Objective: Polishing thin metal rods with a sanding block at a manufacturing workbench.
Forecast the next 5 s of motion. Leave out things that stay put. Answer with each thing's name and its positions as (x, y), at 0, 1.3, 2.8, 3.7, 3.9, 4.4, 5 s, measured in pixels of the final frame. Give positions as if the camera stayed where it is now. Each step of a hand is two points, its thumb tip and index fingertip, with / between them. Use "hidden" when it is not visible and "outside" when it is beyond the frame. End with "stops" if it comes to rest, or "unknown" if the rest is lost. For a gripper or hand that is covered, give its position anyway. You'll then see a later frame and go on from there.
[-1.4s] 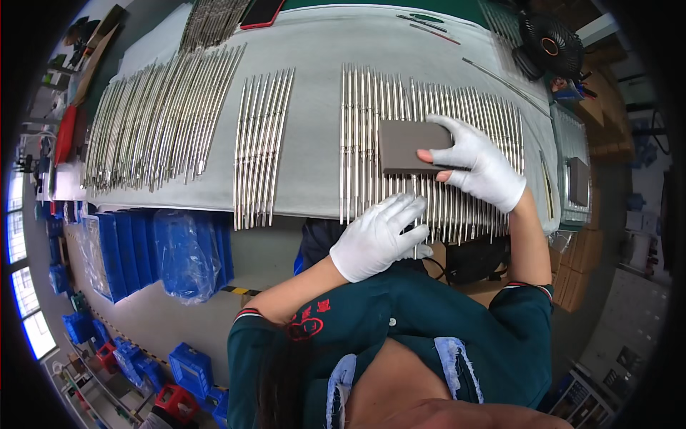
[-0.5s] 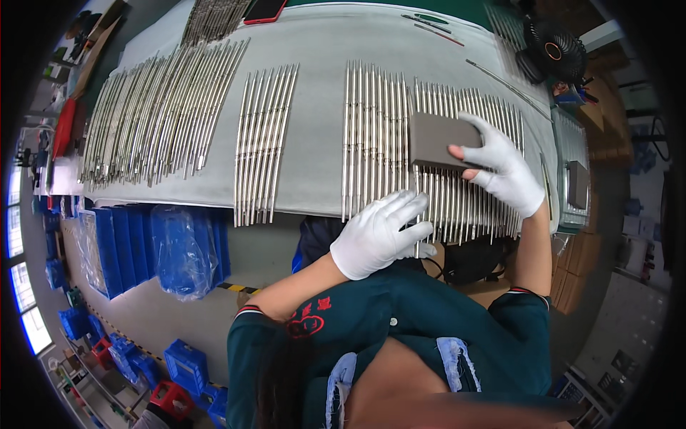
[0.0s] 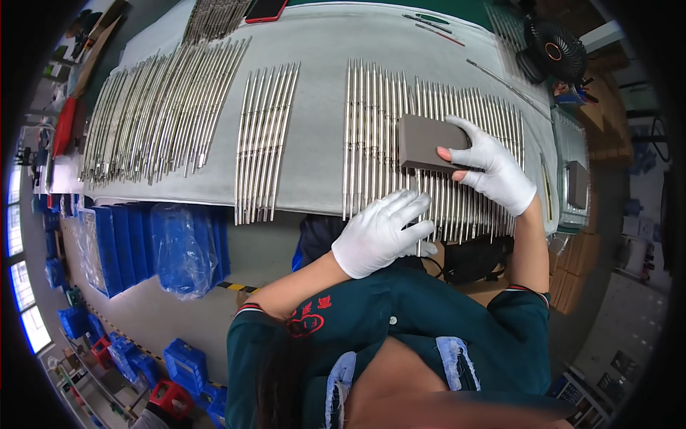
gray sanding block: (432, 144) (462, 124) (526, 102) (519, 103) (520, 103) (521, 104) (531, 111)
bunch of three metal rods: (278, 139) (278, 139) (278, 139) (278, 139) (278, 139) (280, 132) (311, 128)
left hand: (423, 252)/(431, 223) (429, 252)/(423, 220) (423, 237)/(433, 206) (386, 70)/(378, 61) (375, 70)/(367, 68) (309, 175)/(285, 127) (369, 249)/(353, 174)
right hand: (454, 177)/(439, 148) (483, 153)/(470, 124) (523, 123)/(537, 107) (514, 118)/(526, 104) (517, 118)/(528, 105) (519, 121)/(529, 108) (531, 127)/(539, 114)

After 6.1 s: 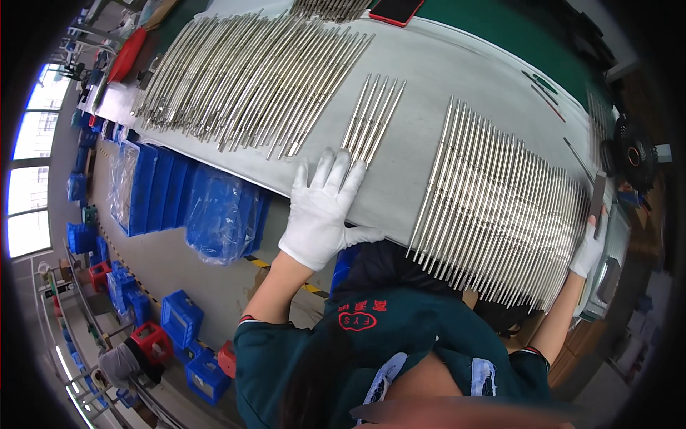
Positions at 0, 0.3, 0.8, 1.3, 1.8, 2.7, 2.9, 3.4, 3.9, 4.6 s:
gray sanding block: (597, 202) (597, 202) (608, 171) (376, 47) (417, 67) (415, 63) (399, 57) (367, 49) (402, 60) (480, 53)
bunch of five metal rods: (358, 148) (374, 151) (392, 155) (386, 152) (406, 170) (407, 171) (396, 167) (379, 153) (397, 162) (384, 153)
left hand: (377, 241)/(363, 164) (395, 259)/(389, 180) (414, 278)/(417, 201) (407, 270)/(408, 193) (422, 278)/(445, 229) (417, 279)/(443, 236) (409, 269)/(428, 221) (386, 249)/(394, 197) (408, 272)/(427, 220) (393, 258)/(407, 204)
right hand: (591, 215)/(601, 205) (592, 215)/(601, 205) (603, 198)/(612, 184) (414, 49)/(383, 63) (452, 69)/(420, 80) (449, 66)/(418, 78) (433, 60)/(403, 73) (396, 51)/(371, 65) (435, 64)/(406, 72) (500, 73)/(492, 65)

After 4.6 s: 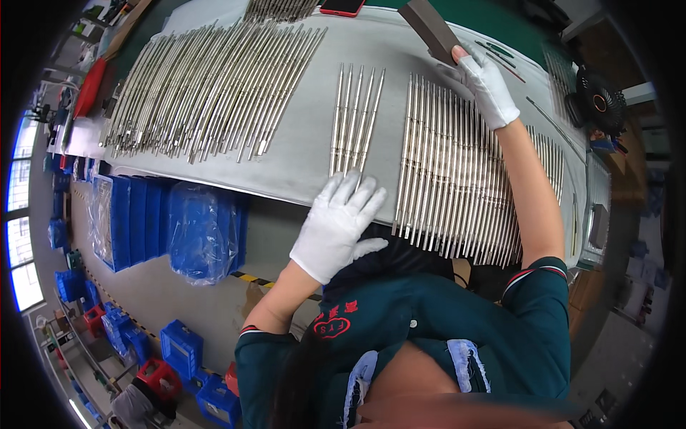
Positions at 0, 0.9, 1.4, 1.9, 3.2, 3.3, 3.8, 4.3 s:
gray sanding block: (431, 30) (464, 134) (417, 128) (378, 135) (451, 121) (401, 133) (380, 140) (443, 129)
left hand: (378, 241)/(381, 184) (373, 236)/(388, 205) (389, 253)/(404, 214) (398, 242)/(402, 217) (401, 252)/(397, 215) (399, 252)/(398, 215) (398, 249)/(394, 216) (399, 246)/(398, 216)
right hand: (452, 45)/(444, 40) (473, 167)/(481, 127) (437, 156)/(416, 130) (408, 158)/(379, 139) (469, 152)/(452, 121) (430, 160)/(404, 136) (418, 160)/(388, 142) (458, 156)/(436, 131)

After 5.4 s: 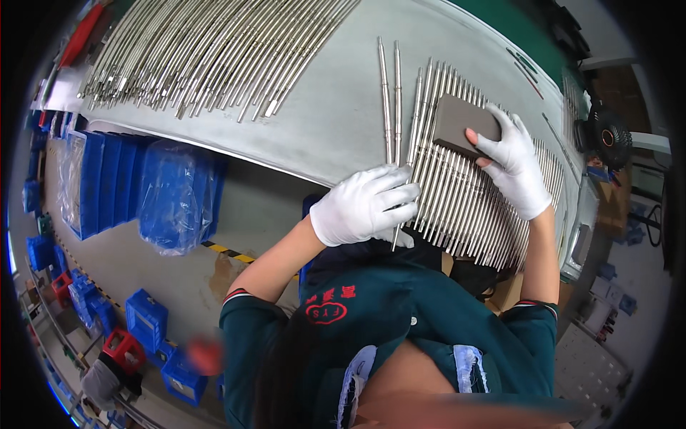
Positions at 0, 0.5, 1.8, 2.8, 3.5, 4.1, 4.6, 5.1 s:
gray sanding block: (465, 128) (440, 123) (482, 132) (478, 136) (427, 126) (447, 129) (440, 128) (402, 135)
left hand: (397, 219)/(409, 204) (400, 235)/(406, 203) (391, 248)/(413, 207) (385, 244)/(403, 209) (384, 227)/(399, 210) (387, 236)/(403, 209) (385, 227)/(402, 208) (389, 229)/(398, 206)
right hand: (471, 158)/(455, 131) (460, 156)/(442, 130) (488, 165)/(487, 129) (482, 165)/(487, 131) (444, 157)/(426, 133) (464, 159)/(448, 135) (453, 159)/(437, 134) (431, 164)/(411, 140)

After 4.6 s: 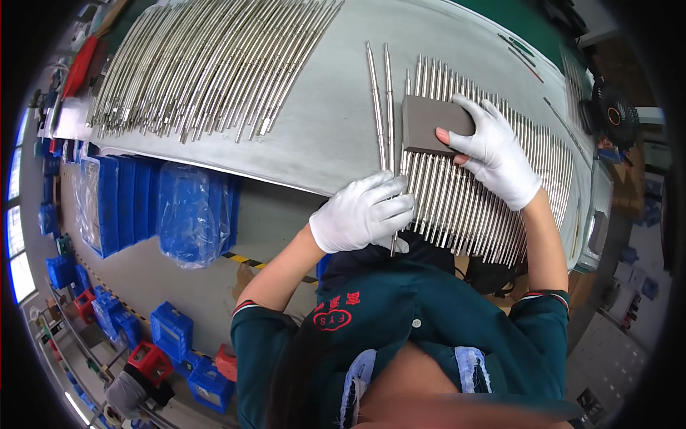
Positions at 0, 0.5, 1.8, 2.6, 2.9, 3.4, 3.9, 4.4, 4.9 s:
gray sanding block: (436, 127) (398, 138) (399, 138) (409, 132) (433, 124) (468, 130) (465, 127) (399, 128) (456, 123)
left hand: (391, 231)/(406, 211) (395, 232)/(402, 209) (402, 247)/(400, 208) (405, 245)/(400, 209) (405, 246)/(402, 210) (411, 242)/(415, 206) (399, 240)/(413, 207) (392, 243)/(403, 211) (401, 245)/(406, 210)
right hand: (453, 157)/(433, 133) (431, 164)/(406, 142) (433, 167)/(407, 142) (436, 163)/(416, 137) (449, 156)/(429, 131) (478, 163)/(473, 126) (471, 159)/(473, 123) (428, 157)/(407, 134) (468, 153)/(456, 124)

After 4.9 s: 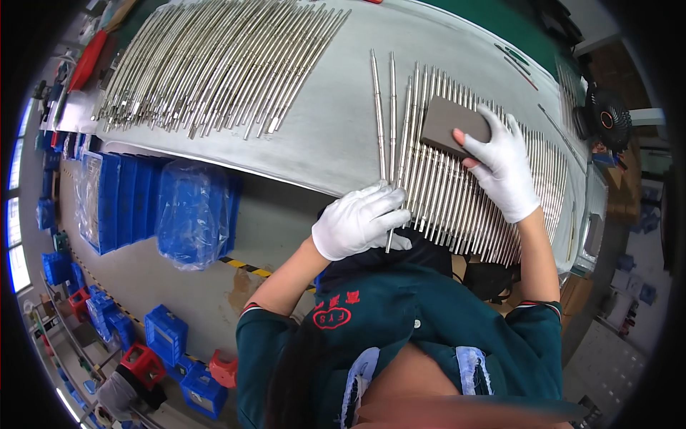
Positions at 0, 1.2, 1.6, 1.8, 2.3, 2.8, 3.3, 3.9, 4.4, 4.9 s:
thin metal rod: (403, 162) (398, 165) (399, 168) (399, 170) (398, 170) (400, 174) (396, 175) (402, 169) stops
left hand: (401, 247)/(406, 211) (403, 236)/(396, 255) (401, 252)/(368, 259) (405, 259)/(368, 262) (398, 235)/(397, 258) (403, 239)/(392, 259) (405, 241)/(391, 259) (415, 243)/(404, 262) (419, 246)/(411, 266) (418, 249)/(411, 266)
right hand: (466, 158)/(454, 129) (466, 165)/(470, 128) (466, 165)/(470, 128) (465, 164)/(470, 128) (465, 165)/(470, 129) (466, 164)/(469, 128) (447, 189)/(452, 142) (406, 226)/(388, 206) (400, 224)/(378, 206) (400, 221)/(376, 203)

